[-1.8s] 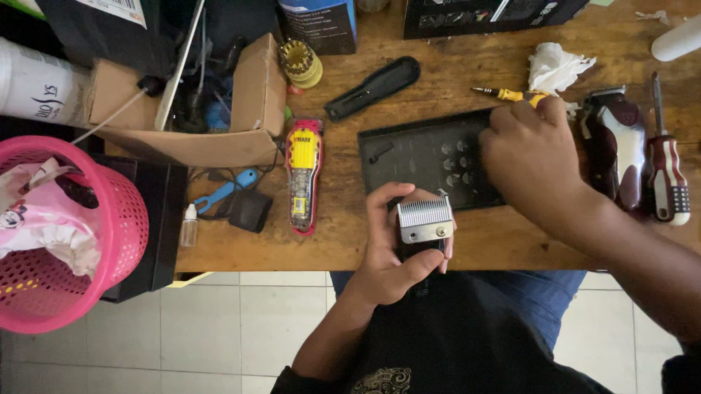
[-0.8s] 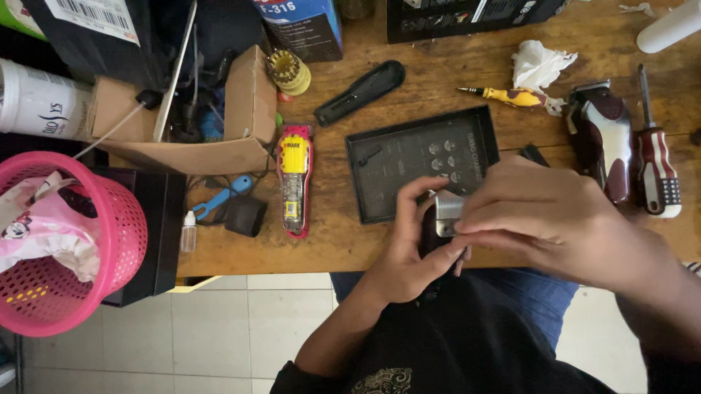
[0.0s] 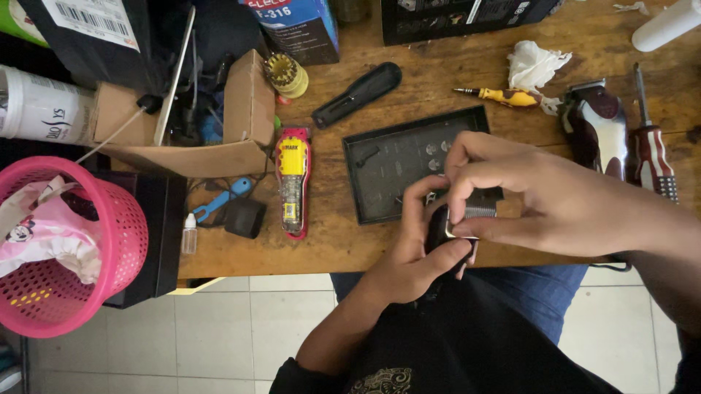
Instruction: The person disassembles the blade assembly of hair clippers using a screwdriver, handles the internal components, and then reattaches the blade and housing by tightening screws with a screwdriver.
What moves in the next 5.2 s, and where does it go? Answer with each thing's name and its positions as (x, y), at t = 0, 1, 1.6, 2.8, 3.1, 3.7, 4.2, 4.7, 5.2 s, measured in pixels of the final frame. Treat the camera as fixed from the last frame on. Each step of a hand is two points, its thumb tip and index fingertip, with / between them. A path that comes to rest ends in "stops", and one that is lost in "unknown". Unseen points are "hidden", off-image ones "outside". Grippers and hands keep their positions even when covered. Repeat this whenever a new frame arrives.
cordless hair clipper body with silver blade: (442, 238) (461, 237) (467, 238) (465, 237) (469, 239) (471, 235) (474, 236) (460, 229) (464, 230)
American flag handle screwdriver: (652, 159) (652, 159) (697, 61) (619, 238) (627, 236) (614, 236) (622, 232) (615, 207) (620, 210)
silver blade screw: (453, 228) (450, 222) (458, 224) (464, 226) (473, 226) (477, 224) (480, 222) (464, 215) (470, 216)
silver blade screw: hidden (478, 225) (487, 225) (491, 225) (500, 224) (501, 222) (506, 220) hidden hidden
left hand: (465, 244)/(449, 180) (452, 234)/(457, 184) (463, 239)/(462, 180) (472, 239)/(472, 189) (487, 238)/(484, 188) (493, 234)/(486, 186) (497, 235)/(490, 185) (486, 227)/(474, 179) (488, 229)/(479, 180)
right hand: (468, 241)/(461, 223) (662, 216)/(665, 193) (668, 219)/(675, 207) (668, 231)/(651, 216) (664, 220)/(680, 203) (655, 204)/(680, 190) (649, 198)/(673, 186) stops

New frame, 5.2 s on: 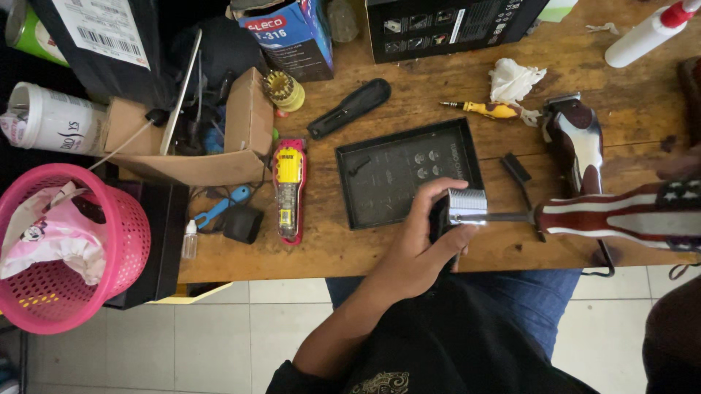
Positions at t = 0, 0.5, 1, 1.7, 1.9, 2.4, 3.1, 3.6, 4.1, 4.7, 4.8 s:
cordless hair clipper body with silver blade: (449, 230) (446, 230) (438, 234) (440, 236) (439, 235) (442, 229) (436, 229) (466, 223) (459, 226) (338, 222) (336, 222)
American flag handle screwdriver: (608, 216) (603, 212) (616, 207) (674, 140) (646, 158) (627, 169) stops
silver blade screw: (455, 217) (450, 217) (433, 217) (423, 214) (417, 207) (420, 197) (411, 197) hidden hidden hidden hidden
silver blade screw: hidden hidden (458, 216) (448, 218) (440, 215) (434, 206) (425, 206) hidden hidden hidden hidden
left hand: (470, 228)/(462, 183) (468, 227)/(460, 185) (450, 224)/(437, 178) (426, 214)/(439, 179) (413, 207)/(441, 185) (406, 210)/(439, 163) (391, 209)/(448, 166) (474, 236)/(468, 164) (503, 258)/(447, 176) (351, 220)/(342, 191) (346, 221)/(340, 189)
right hand: (632, 200)/(653, 191) (630, 199)/(650, 192) (629, 196)/(647, 190) (631, 201)/(648, 197) (622, 205)/(637, 203) (607, 207)/(618, 203) (617, 205)/(632, 197) (488, 279)/(476, 235) (475, 259)/(482, 221) (464, 215)/(455, 186) (453, 184)/(444, 157)

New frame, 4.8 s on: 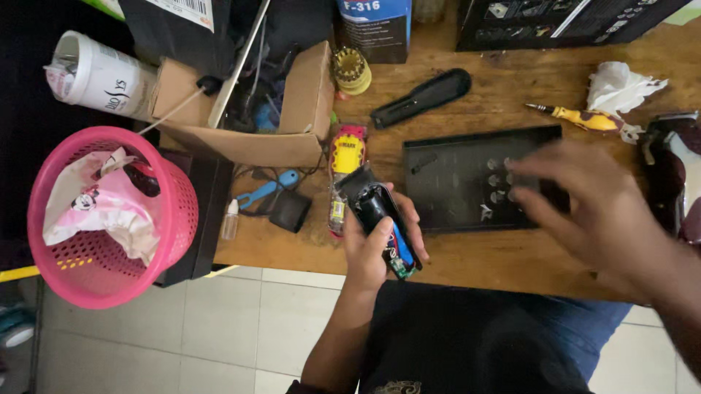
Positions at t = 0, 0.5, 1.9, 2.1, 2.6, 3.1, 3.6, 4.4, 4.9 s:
cordless hair clipper body with silver blade: (378, 219) (368, 213) (412, 235) (412, 233) (419, 235) (438, 241) (437, 237) (438, 230) (446, 233)
dark maroon clipper housing cover: (423, 97) (401, 95) (468, 137) (470, 136) (478, 139) (488, 137) (483, 138) (537, 166) (559, 178)
left hand: (390, 220)/(387, 184) (379, 216)/(377, 185) (424, 247)/(431, 212) (427, 243)/(431, 210) (433, 240)/(438, 207) (454, 250)/(458, 215) (452, 243)/(457, 204) (455, 234)/(459, 206) (463, 242)/(461, 209)
right hand: (517, 199)/(514, 168) (431, 109)/(405, 76) (472, 178)/(488, 128) (469, 180)/(491, 129) (471, 179)/(498, 127) (479, 179)/(506, 128) (484, 164)/(485, 127) (546, 179)/(522, 151) (577, 198)/(548, 171)

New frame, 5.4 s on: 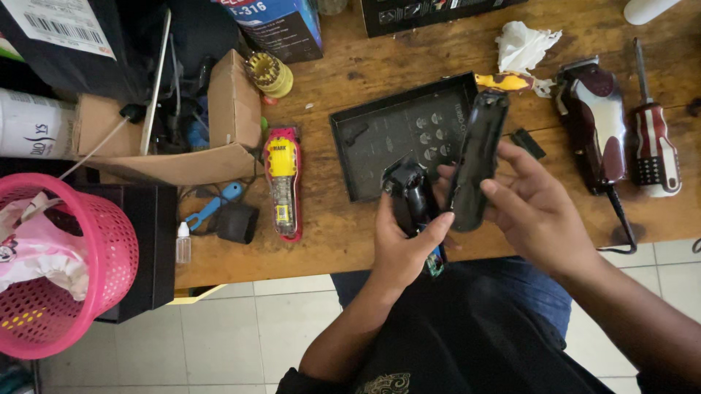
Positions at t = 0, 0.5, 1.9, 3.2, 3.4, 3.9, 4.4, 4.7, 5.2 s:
cordless hair clipper body with silver blade: (415, 210) (408, 211) (407, 219) (404, 220) (410, 225) (407, 229) (398, 221) (393, 217) (378, 212)
dark maroon clipper housing cover: (478, 160) (494, 182) (529, 197) (542, 182) (549, 189) (519, 200) (504, 217) (517, 189) (425, 212)
left hand: (446, 216)/(426, 182) (438, 219)/(419, 183) (429, 219)/(422, 191) (422, 221)/(418, 197) (437, 236)/(429, 206) (440, 236)/(426, 203) (428, 224)/(412, 189) (388, 217)/(397, 180) (354, 221)/(386, 177)
right hand: (492, 184)/(479, 144) (504, 195)/(471, 152) (523, 222)/(529, 182) (535, 199)/(542, 177) (545, 203)/(542, 189) (541, 211)/(539, 185) (526, 253)/(516, 191) (531, 228)/(529, 173) (452, 250)/(452, 201)

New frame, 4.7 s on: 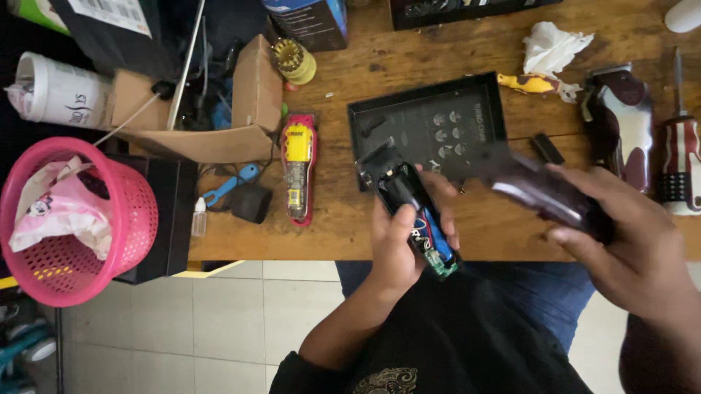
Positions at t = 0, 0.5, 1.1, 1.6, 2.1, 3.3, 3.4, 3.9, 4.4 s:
cordless hair clipper body with silver blade: (412, 210) (397, 204) (397, 208) (396, 207) (393, 208) (383, 213) (385, 215) (387, 215) (379, 215)
dark maroon clipper housing cover: (542, 194) (444, 208) (429, 209) (424, 209) (419, 213) (396, 221) (395, 224) (397, 225) (389, 224)
small yellow precision screwdriver: (522, 82) (522, 82) (522, 82) (522, 82) (522, 82) (522, 82) (522, 82) (514, 84) (562, 47)
left hand: (407, 209)/(419, 174) (372, 210)/(408, 171) (370, 213)/(426, 179) (371, 217)/(406, 171) (434, 219)/(401, 167) (415, 225)/(399, 185) (419, 228)/(404, 189) (421, 230)/(409, 192) (412, 230)/(398, 192)
right hand: (553, 235)/(557, 178) (468, 249)/(473, 200) (446, 251)/(452, 199) (440, 251)/(447, 199) (436, 254)/(447, 198) (597, 183)/(600, 174) (611, 172)/(619, 160) (538, 103)/(520, 74) (560, 71)/(570, 50)

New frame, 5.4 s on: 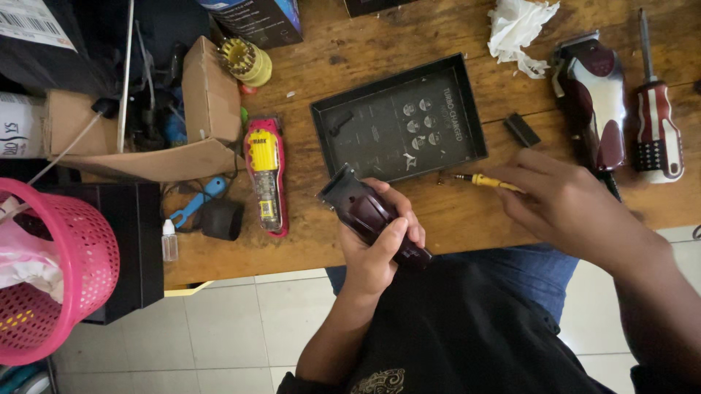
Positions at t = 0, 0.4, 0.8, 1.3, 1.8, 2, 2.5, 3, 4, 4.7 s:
cordless hair clipper body with silver blade: (368, 217) (368, 217) (388, 215) (396, 216) (394, 220) (391, 220) (391, 221) (401, 217) (422, 221) (424, 223)
dark maroon clipper housing cover: (379, 223) (378, 224) (398, 218) (406, 218) (403, 223) (400, 223) (400, 224) (409, 219) (428, 226) (430, 230)
small yellow precision screwdriver: (498, 184) (502, 182) (529, 214) (518, 225) (521, 234) (520, 235) (529, 236) (534, 232) (571, 243) (557, 242)
small dark housing screw: (442, 173) (445, 173) (459, 206) (450, 218) (453, 232) (452, 230) (449, 230) (457, 226) (456, 227) (436, 219)
left hand: (402, 220)/(386, 187) (404, 221)/(387, 188) (433, 231)/(411, 189) (442, 224)/(420, 185) (442, 234)/(421, 192) (440, 233)/(418, 191) (438, 232)/(417, 192) (444, 229)/(426, 189) (465, 238)/(451, 200) (466, 243)/(451, 201)
right hand: (505, 200)/(489, 172) (509, 199)/(492, 169) (534, 229)/(514, 200) (524, 237)/(507, 209) (525, 250)/(502, 221) (525, 253)/(504, 222) (533, 249)/(513, 217) (536, 254)/(516, 219) (552, 251)/(586, 214) (532, 249)/(562, 214)

